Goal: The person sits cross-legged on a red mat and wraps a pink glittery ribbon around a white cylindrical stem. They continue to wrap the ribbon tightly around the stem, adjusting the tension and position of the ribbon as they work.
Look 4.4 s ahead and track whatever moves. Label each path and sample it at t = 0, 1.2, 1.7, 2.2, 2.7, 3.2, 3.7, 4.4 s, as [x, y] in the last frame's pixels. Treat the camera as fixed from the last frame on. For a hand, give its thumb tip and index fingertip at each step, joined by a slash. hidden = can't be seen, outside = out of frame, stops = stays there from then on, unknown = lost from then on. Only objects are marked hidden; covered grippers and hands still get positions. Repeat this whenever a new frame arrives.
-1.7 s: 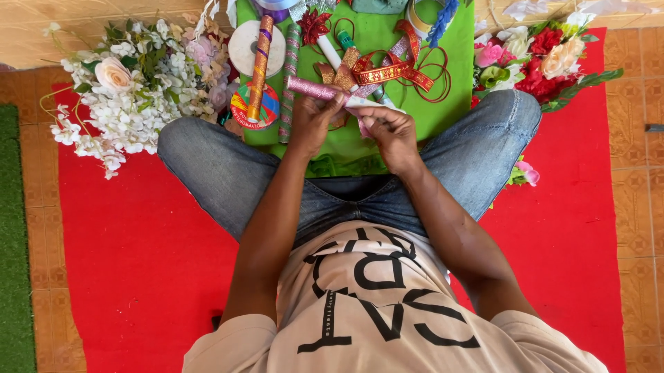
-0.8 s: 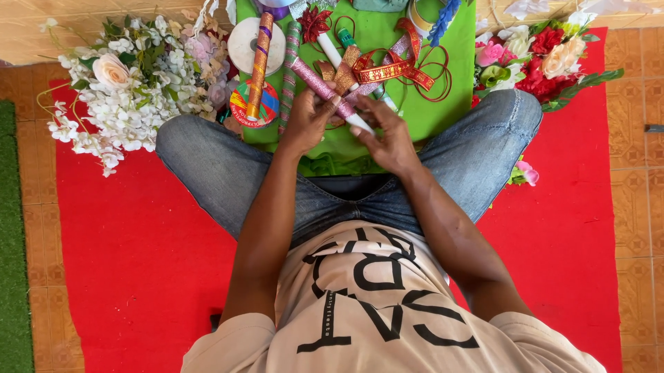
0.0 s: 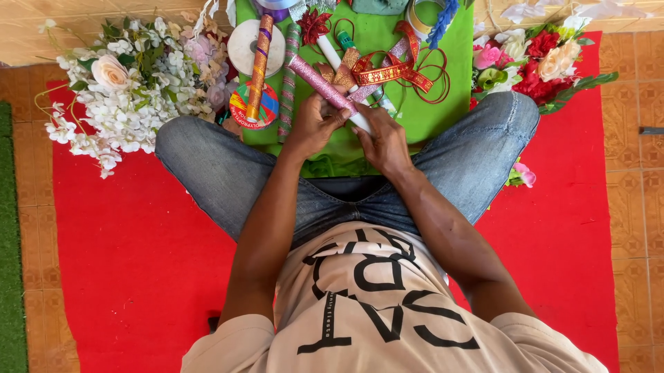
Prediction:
left hand: [353, 113]/[344, 90] [358, 120]/[347, 97] [353, 107]/[348, 94] [341, 100]/[343, 89] [341, 99]/[339, 92] [348, 105]/[341, 96] stops
right hand: [357, 127]/[355, 104] [354, 133]/[355, 107] [352, 132]/[355, 108] [351, 132]/[354, 110] [354, 132]/[356, 111] [353, 130]/[355, 109] [351, 127]/[353, 104] [344, 131]/[351, 99]

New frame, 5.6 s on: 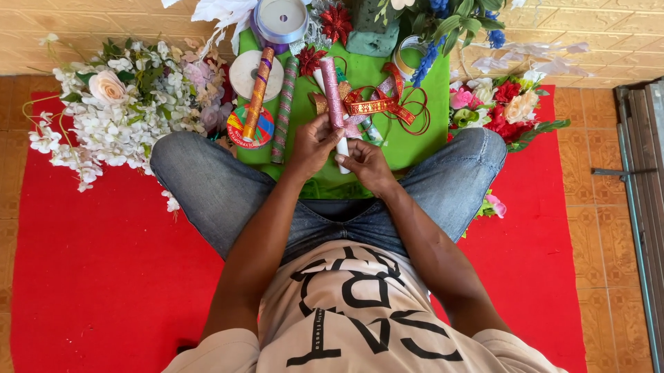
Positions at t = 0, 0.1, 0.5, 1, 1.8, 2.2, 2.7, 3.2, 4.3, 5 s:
white stem partly wrapped in pink: [336, 114] [336, 115] [336, 115] [333, 115] [332, 118] [325, 115] stops
right hand: [335, 158]/[336, 149] [333, 159]/[336, 149] [333, 158]/[338, 149] [334, 157]/[339, 150] [337, 161]/[344, 154] [337, 153]/[337, 148] [341, 154]/[350, 126] [343, 148]/[342, 130] stops

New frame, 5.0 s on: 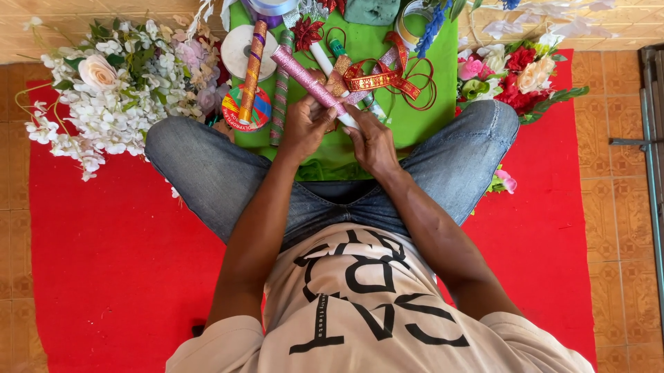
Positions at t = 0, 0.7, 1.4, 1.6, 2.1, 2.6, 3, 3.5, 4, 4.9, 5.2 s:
white stem partly wrapped in pink: [317, 91] [314, 93] [314, 85] [314, 85] [300, 87] [299, 95] [302, 96] [311, 90] [318, 89] [310, 91] [319, 86]
left hand: [339, 112]/[336, 89] [337, 110]/[328, 88] [339, 103]/[330, 83] [340, 106]/[331, 86] [318, 92]/[314, 77] [304, 90]/[314, 85] [299, 89]/[313, 84] [328, 97]/[320, 79] [338, 105]/[326, 79] [329, 100]/[321, 92] [340, 107]/[321, 74]
right hand: [346, 126]/[344, 105] [340, 127]/[345, 97] [344, 124]/[343, 105] [344, 125]/[344, 106] [339, 128]/[335, 110] [334, 132]/[331, 114] [335, 132]/[332, 115] [340, 130]/[338, 112] [345, 128]/[343, 110] [341, 129]/[340, 111] [347, 127]/[347, 108]

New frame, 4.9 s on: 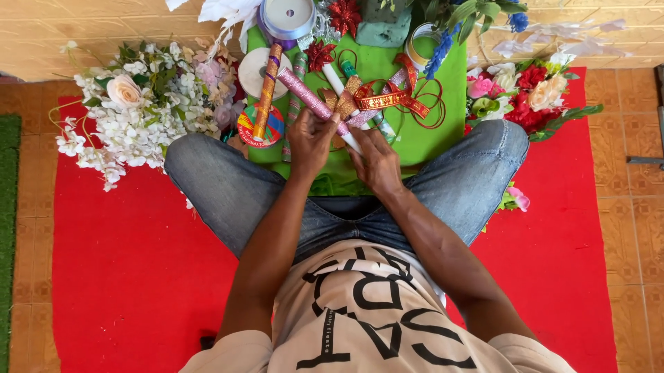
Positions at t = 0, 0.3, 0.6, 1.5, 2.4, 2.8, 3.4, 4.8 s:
white stem partly wrapped in pink: [321, 110] [329, 105] [327, 107] [325, 100] [325, 99] [325, 99] [330, 100] [308, 109]
pink glitter ribbon: [361, 118] [364, 117] [362, 117] [360, 117] [361, 118] [361, 117] [361, 118] [346, 122]
left hand: [338, 118]/[330, 111] [349, 126]/[331, 94] [352, 123]/[329, 92] [344, 119]/[333, 110] [346, 122]/[333, 108] [347, 125]/[334, 110] [347, 126]/[335, 112] [311, 105]/[306, 100]
right hand: [349, 147]/[349, 129] [355, 145]/[356, 127] [354, 145]/[355, 127] [345, 144]/[352, 122] [350, 146]/[350, 126] [349, 148]/[352, 125] [348, 150]/[352, 127] [325, 163]/[328, 156]

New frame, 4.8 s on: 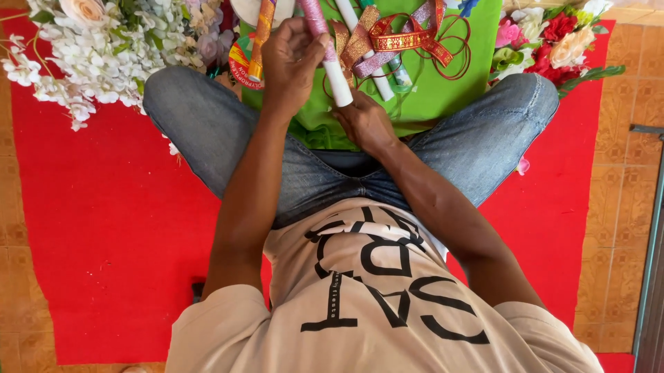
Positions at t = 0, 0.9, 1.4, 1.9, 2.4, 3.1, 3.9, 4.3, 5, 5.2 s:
white stem partly wrapped in pink: [324, 44] [337, 51] [359, 69] [364, 77] [363, 79] [348, 53] [354, 42] [352, 43] [348, 46] [337, 53]
pink glitter ribbon: [368, 65] [373, 66] [377, 66] [361, 90] [360, 93] [374, 65] stops
left hand: [328, 39]/[322, 32] [341, 53]/[342, 45] [356, 83]/[360, 79] [358, 92]/[364, 87] [357, 91]/[364, 86] [349, 64]/[354, 56] [361, 68]/[364, 48] [367, 77]/[364, 51] [359, 70]/[352, 49] [339, 51]/[334, 39]
right hand: [334, 113]/[337, 105] [330, 108]/[336, 95] [370, 104]/[365, 104] [365, 108]/[356, 108] [357, 108]/[353, 105] [364, 109]/[351, 101] [355, 105]/[356, 91] [352, 106]/[354, 88] [351, 102]/[354, 88] [346, 106]/[348, 91]

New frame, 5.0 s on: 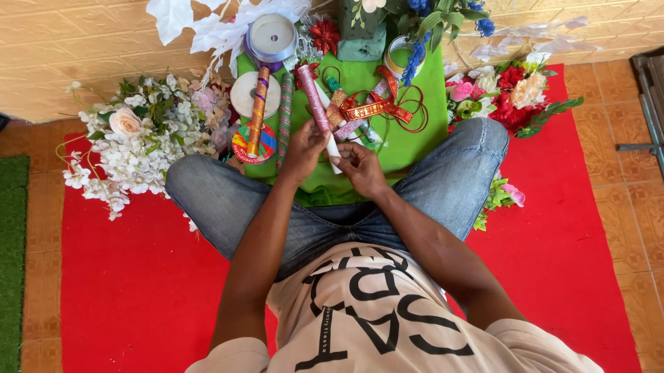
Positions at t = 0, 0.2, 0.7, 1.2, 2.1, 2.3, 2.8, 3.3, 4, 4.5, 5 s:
white stem partly wrapped in pink: [321, 118] [313, 124] [293, 127] [293, 126] [292, 124] [291, 124] [300, 131] [301, 130] [265, 90] [257, 74] [250, 58]
pink glitter ribbon: [348, 130] [347, 129] [347, 129] [350, 118] [349, 106] [367, 115] [375, 113] [329, 140] [310, 101] [301, 94] [291, 85]
red ribbon with gold pattern: [372, 109] [372, 109] [372, 109] [372, 109] [372, 109] [372, 109] [372, 109] [372, 109] [357, 109] [367, 115] [364, 109]
left hand: [331, 134]/[325, 120] [315, 123]/[311, 115] [299, 121]/[294, 119] [280, 113]/[289, 122] [287, 114]/[294, 119] [285, 113]/[292, 117] [306, 118]/[307, 125] [321, 129]/[309, 125] [289, 83]/[276, 82] unknown
right hand: [331, 160]/[332, 148] [327, 163]/[327, 152] [328, 170]/[325, 162] [332, 131]/[333, 123] [351, 100]/[356, 105] [376, 111]/[378, 108] [382, 108]/[383, 106] [331, 150]/[327, 147] [371, 115]/[367, 110] [383, 111]/[379, 107] [387, 109]/[383, 108]

